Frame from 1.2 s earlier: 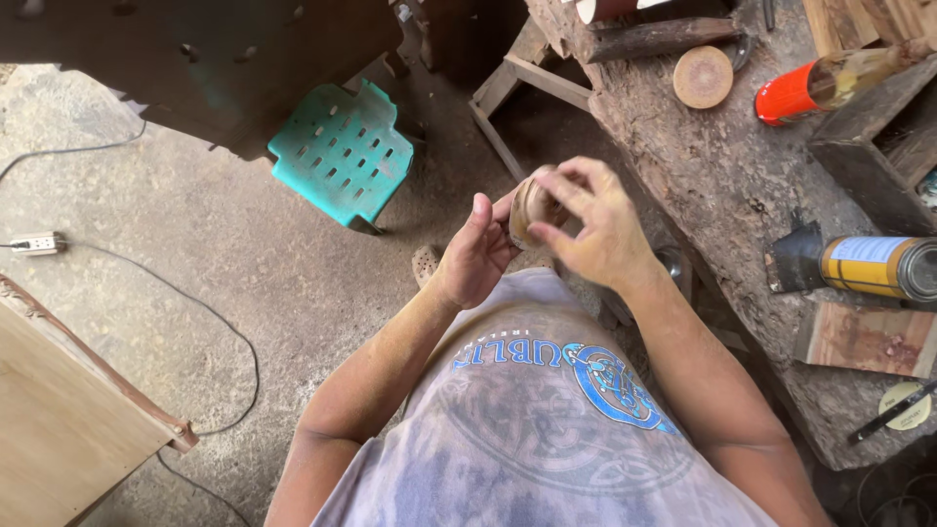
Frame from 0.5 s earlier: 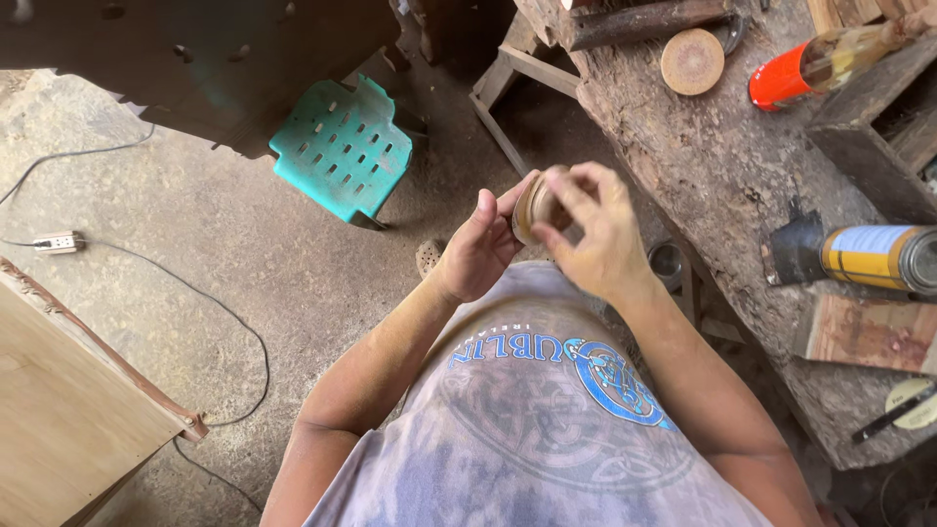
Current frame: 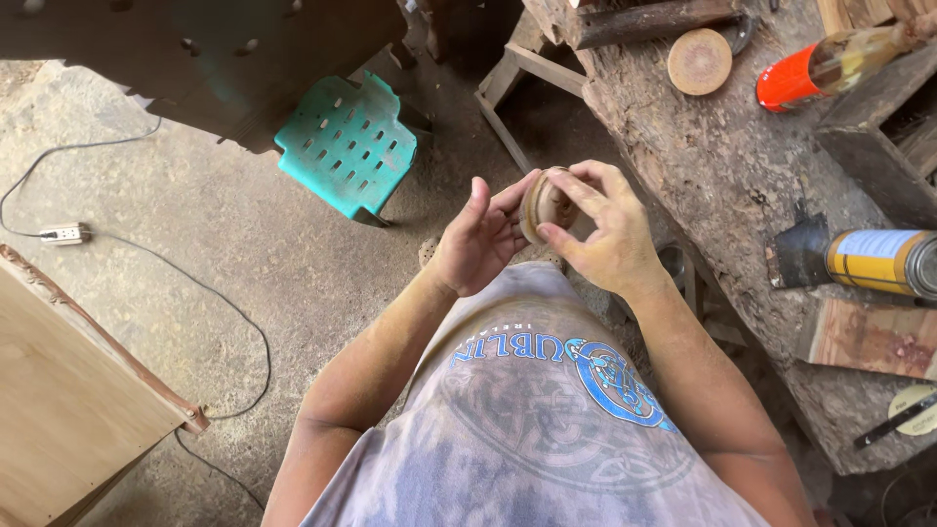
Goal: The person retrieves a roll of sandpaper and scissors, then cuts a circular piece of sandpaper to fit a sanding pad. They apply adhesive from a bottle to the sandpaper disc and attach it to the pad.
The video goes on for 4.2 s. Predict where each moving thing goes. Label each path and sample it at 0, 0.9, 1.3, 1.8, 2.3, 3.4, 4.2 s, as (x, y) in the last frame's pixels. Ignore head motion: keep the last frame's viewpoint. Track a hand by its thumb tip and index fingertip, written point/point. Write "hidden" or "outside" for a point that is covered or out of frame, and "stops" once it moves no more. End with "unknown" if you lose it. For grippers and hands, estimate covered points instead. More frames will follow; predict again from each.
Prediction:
round wooden sanding pad: (548, 206) (542, 196) (532, 199) (500, 208) (501, 202) (568, 166) (552, 196)
tan P60 sandpaper disc: hidden hidden hidden hidden (482, 210) (503, 188) (503, 191)
left hand: (476, 181)/(542, 174) (490, 209)/(541, 163) (502, 199)/(538, 156) (460, 217)/(511, 165) (431, 219)/(499, 163) (414, 181)/(500, 155) (412, 172)/(506, 160)
right hand: (543, 234)/(552, 175) (542, 226)/(550, 167) (545, 229)/(539, 182) (513, 235)/(495, 190) (505, 229)/(498, 167) (555, 198)/(560, 138) (542, 231)/(537, 188)

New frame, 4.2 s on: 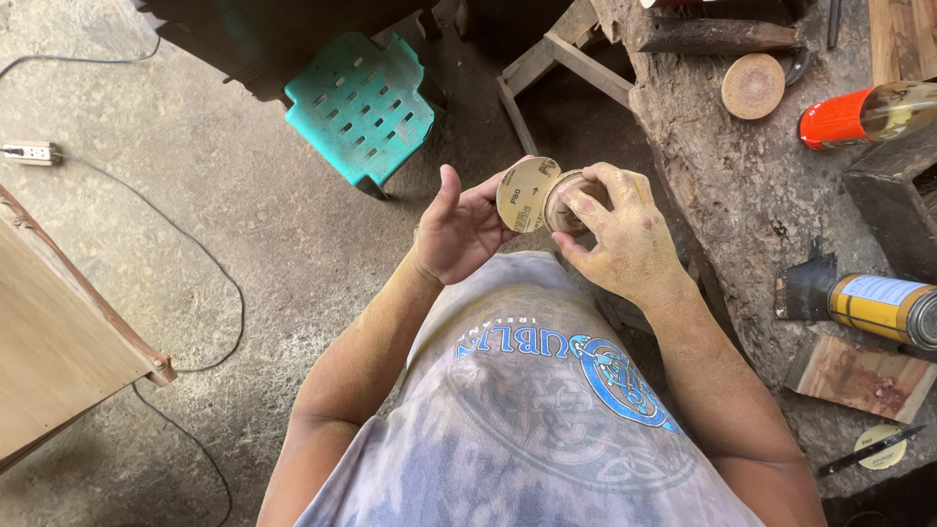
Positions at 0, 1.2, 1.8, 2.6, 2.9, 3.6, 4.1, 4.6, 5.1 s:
round wooden sanding pad: (575, 206) (559, 204) (565, 202) (589, 180) (585, 179) (636, 163) (602, 175) (615, 171) (587, 167)
tan P60 sandpaper disc: (529, 195) (542, 200) (552, 198) (580, 174) (573, 175) (569, 199) (557, 199) (550, 184) (548, 206)
left hand: (439, 163)/(534, 163) (494, 196)/(558, 173) (517, 194)/(573, 171) (542, 209)/(592, 150) (527, 191)/(593, 150) (499, 167)/(573, 174) (498, 178)/(573, 169) (473, 165)/(550, 156) (497, 213)/(564, 163)
right hand: (559, 240)/(563, 196) (569, 236)/(570, 184) (550, 239)/(581, 171) (569, 218)/(611, 148) (568, 218)/(599, 152) (607, 194)/(646, 132) (568, 208)/(597, 141) (593, 199)/(622, 137) (562, 203)/(584, 132)

